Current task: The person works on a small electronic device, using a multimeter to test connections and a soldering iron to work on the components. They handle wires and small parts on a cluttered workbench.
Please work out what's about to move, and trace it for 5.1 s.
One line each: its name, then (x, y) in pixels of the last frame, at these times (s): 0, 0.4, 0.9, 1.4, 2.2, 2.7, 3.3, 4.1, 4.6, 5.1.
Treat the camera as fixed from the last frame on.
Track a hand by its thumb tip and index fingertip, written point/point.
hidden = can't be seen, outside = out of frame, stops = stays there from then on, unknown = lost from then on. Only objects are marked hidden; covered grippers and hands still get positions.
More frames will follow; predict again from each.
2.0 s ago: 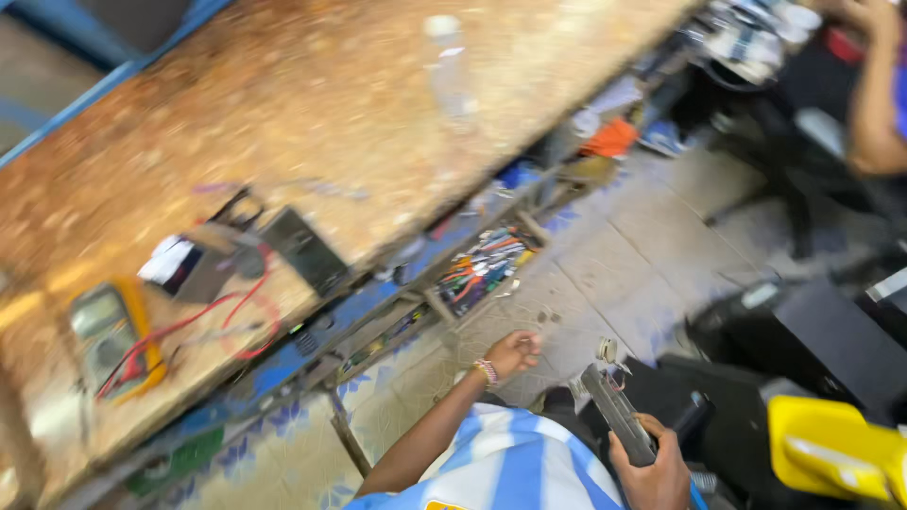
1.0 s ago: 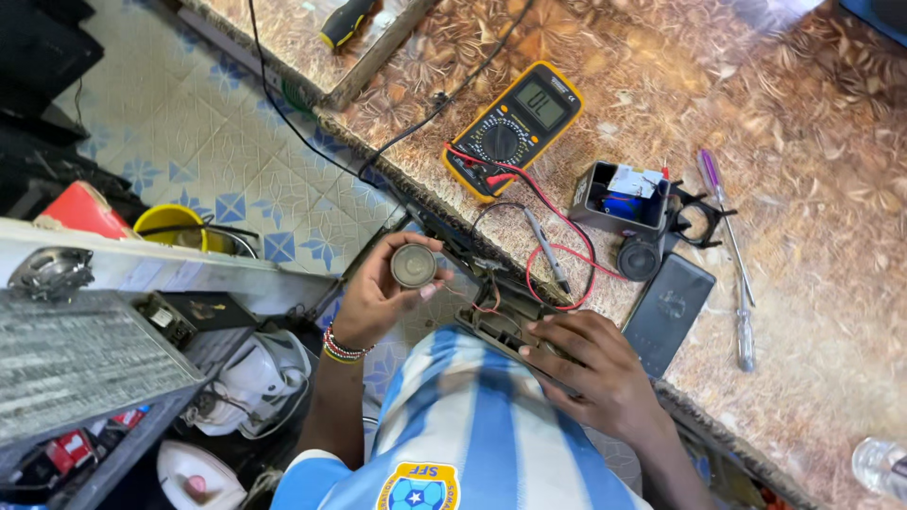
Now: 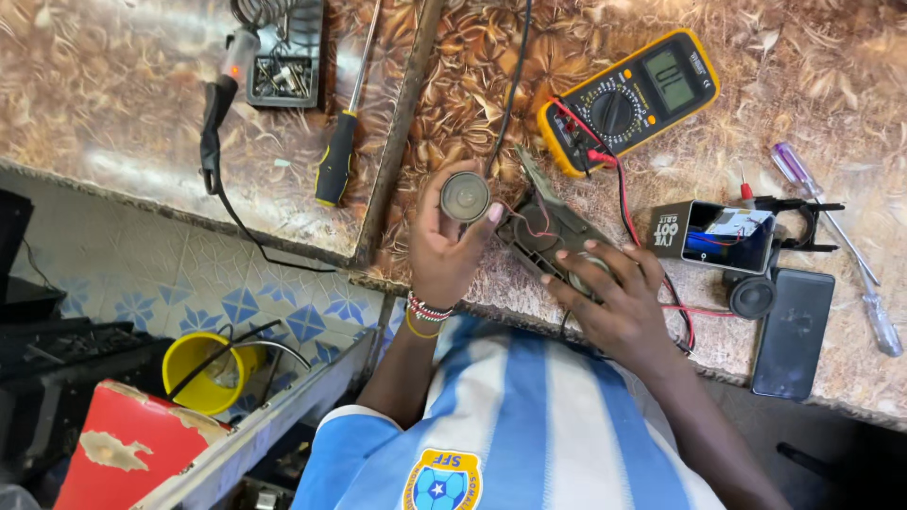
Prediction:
round silver speaker driver: (465, 197) (485, 266) (525, 263) (542, 245) (552, 240) (547, 238) (553, 239) (545, 226) (582, 242) (654, 302)
left hand: (502, 213)/(472, 167) (524, 292)/(490, 235) (558, 287)/(532, 228) (563, 270)/(547, 222) (566, 264)/(552, 241) (555, 251)/(539, 244) (567, 257)/(561, 232) (552, 247)/(550, 214) (588, 269)/(590, 219) (648, 331)/(672, 311)
right hand: (554, 287)/(542, 283) (576, 305)/(573, 281) (555, 271)/(561, 261) (568, 249)/(576, 245) (565, 259)/(571, 257) (567, 257)/(556, 252) (566, 257)/(572, 251) (599, 247)/(605, 228) (634, 276)/(643, 269) (638, 335)/(635, 272)

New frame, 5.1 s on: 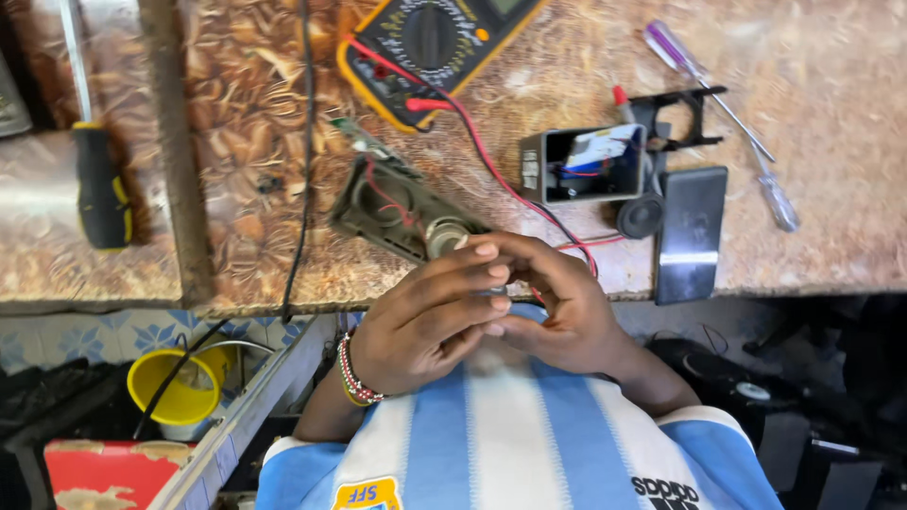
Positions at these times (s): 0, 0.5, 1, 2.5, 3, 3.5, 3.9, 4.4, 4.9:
round silver speaker driver: (495, 285) (594, 304) (639, 263) stops
round black speaker driver: (641, 217) (641, 217) (641, 217) (656, 259) (655, 256) (651, 247) stops
left hand: (488, 323)/(499, 304) (584, 351)/(598, 284) (568, 300)/(580, 270) (651, 253)/(665, 224) (650, 254)/(649, 230) (639, 252)/(643, 233) (641, 253)/(636, 234) (638, 254)/(636, 233) (625, 252)/(619, 248)
right hand: (486, 324)/(480, 242) (577, 331)/(576, 271) (617, 278)/(660, 243) (672, 290)/(661, 236) (655, 273)/(663, 230) (661, 264)/(665, 237) (650, 260)/(664, 226) (637, 264)/(675, 214) (628, 252)/(677, 215)

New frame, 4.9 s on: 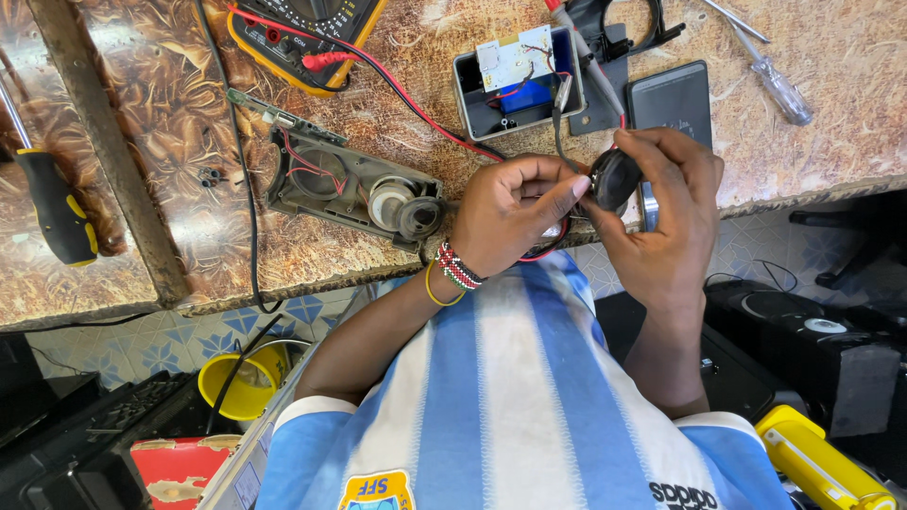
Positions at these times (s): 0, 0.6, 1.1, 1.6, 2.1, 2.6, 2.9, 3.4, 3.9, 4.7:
round black speaker driver: (614, 178) (609, 175) (609, 173) (611, 173) (608, 172) (602, 170) (601, 169) (600, 161) (584, 155) (588, 155)
left hand: (581, 189)/(580, 186) (583, 194)/(579, 181) (582, 180)/(581, 169) (593, 183)/(599, 159) (587, 183)/(594, 163) (581, 178)/(585, 165) (575, 171)/(581, 160) (572, 187)/(585, 169) (471, 291)/(489, 273) (288, 241)/(224, 199)
right hand: (580, 187)/(621, 134) (575, 185)/(621, 132) (570, 197)/(627, 125) (582, 202)/(631, 127) (573, 192)/(628, 136) (577, 175)/(616, 137) (587, 174)/(619, 135) (577, 183)/(622, 124) (553, 189)/(595, 121) (391, 251)/(395, 161)

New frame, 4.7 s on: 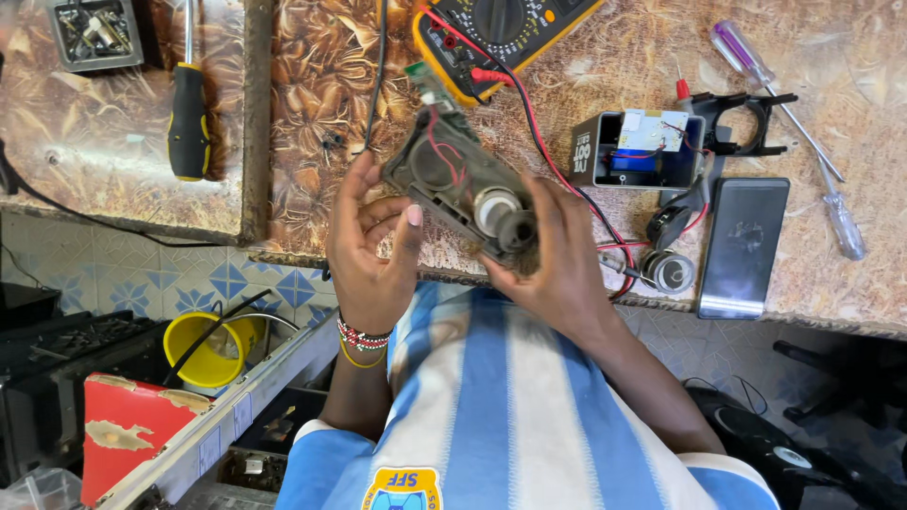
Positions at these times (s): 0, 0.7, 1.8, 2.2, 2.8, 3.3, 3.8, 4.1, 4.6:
long dark speaker housing with green circuit board: (463, 188) (522, 211) (452, 189) stops
round black speaker driver: (667, 224) (667, 224) (667, 224) (667, 224) (667, 224) (667, 224) (658, 193) (655, 182) (683, 215)
small gray box with blue battery and white board: (638, 150) (638, 150) (638, 150) (638, 150) (638, 150) (638, 150) (615, 130) (599, 142) (635, 167)
black smartphone: (743, 248) (743, 248) (745, 245) (758, 252) (769, 245) stops
left hand: (413, 213)/(362, 159) (396, 213)/(386, 178) (466, 209)/(468, 187) (442, 206)/(449, 197) (451, 212)/(458, 204) (643, 199)/(683, 46) (594, 175)/(647, 88) (576, 189)/(633, 96) (590, 206)/(656, 98)
right hand: (481, 254)/(526, 175) (541, 291)/(592, 200) (703, 280)/(795, 260) (740, 287)/(781, 266) (735, 280)/(806, 264) (722, 260)/(741, 232) (736, 274)/(745, 252) (641, 296)/(688, 241) (635, 289)/(656, 236)

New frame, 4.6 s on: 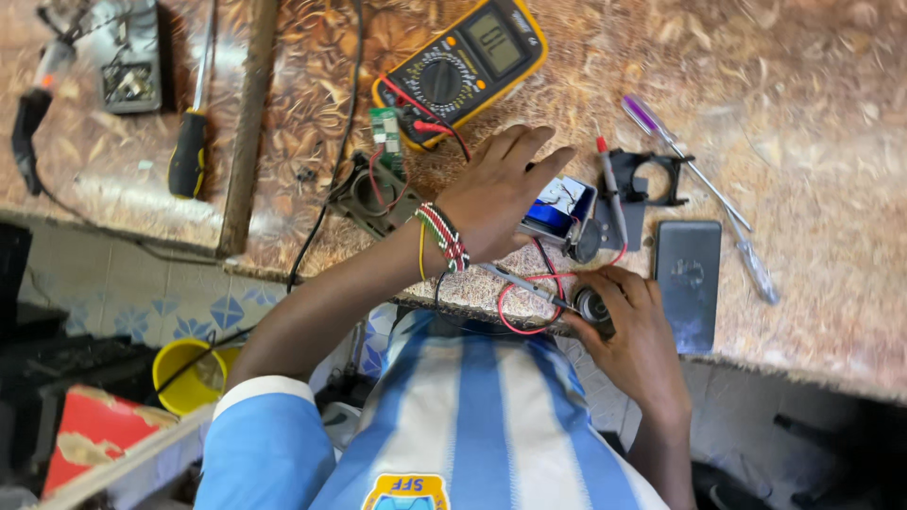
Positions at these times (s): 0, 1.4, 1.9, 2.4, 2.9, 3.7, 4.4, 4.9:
round black speaker driver: (585, 242) (585, 242) (585, 242) (585, 242) (585, 242) (581, 297) (575, 284) (582, 280)
small thin metal blade: hidden hidden hidden hidden (577, 276) (617, 309) (627, 297) (602, 294)
left hand: (524, 242)/(569, 154) (131, 456)/(137, 447) (495, 377)/(495, 379) (651, 350)/(653, 349) (559, 292)/(567, 281) (570, 296)/(594, 268) (567, 284)/(590, 263) (573, 282)/(599, 258)
right hand: (564, 321)/(583, 273) (620, 412)/(631, 378) (577, 406)/(570, 377) (646, 346)/(648, 327) (592, 276)/(605, 246) (603, 320)/(602, 307) (638, 310)/(634, 297) (614, 308)/(619, 296)

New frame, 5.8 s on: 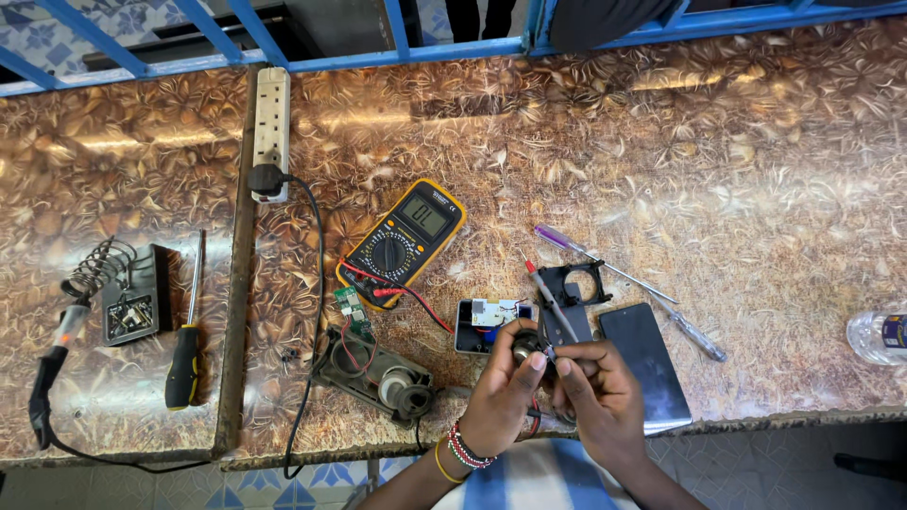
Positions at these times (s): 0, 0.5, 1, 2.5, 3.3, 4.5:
round black speaker driver: (531, 350) (527, 350) (527, 349) (536, 359) (539, 361) (550, 367)
small thin metal blade: (550, 353) (549, 358) (550, 356) (556, 364) (559, 374) (557, 387)
left hand: (538, 358)/(540, 330) (537, 361)/(539, 329) (538, 356)/(538, 331) (543, 370)/(550, 342) (542, 374)/(549, 343) (544, 374)/(560, 348)
right hand: (563, 366)/(559, 357) (561, 374)/(561, 363) (564, 372)/(557, 355) (570, 378)/(570, 368) (569, 386)/(571, 376) (569, 402)/(571, 392)

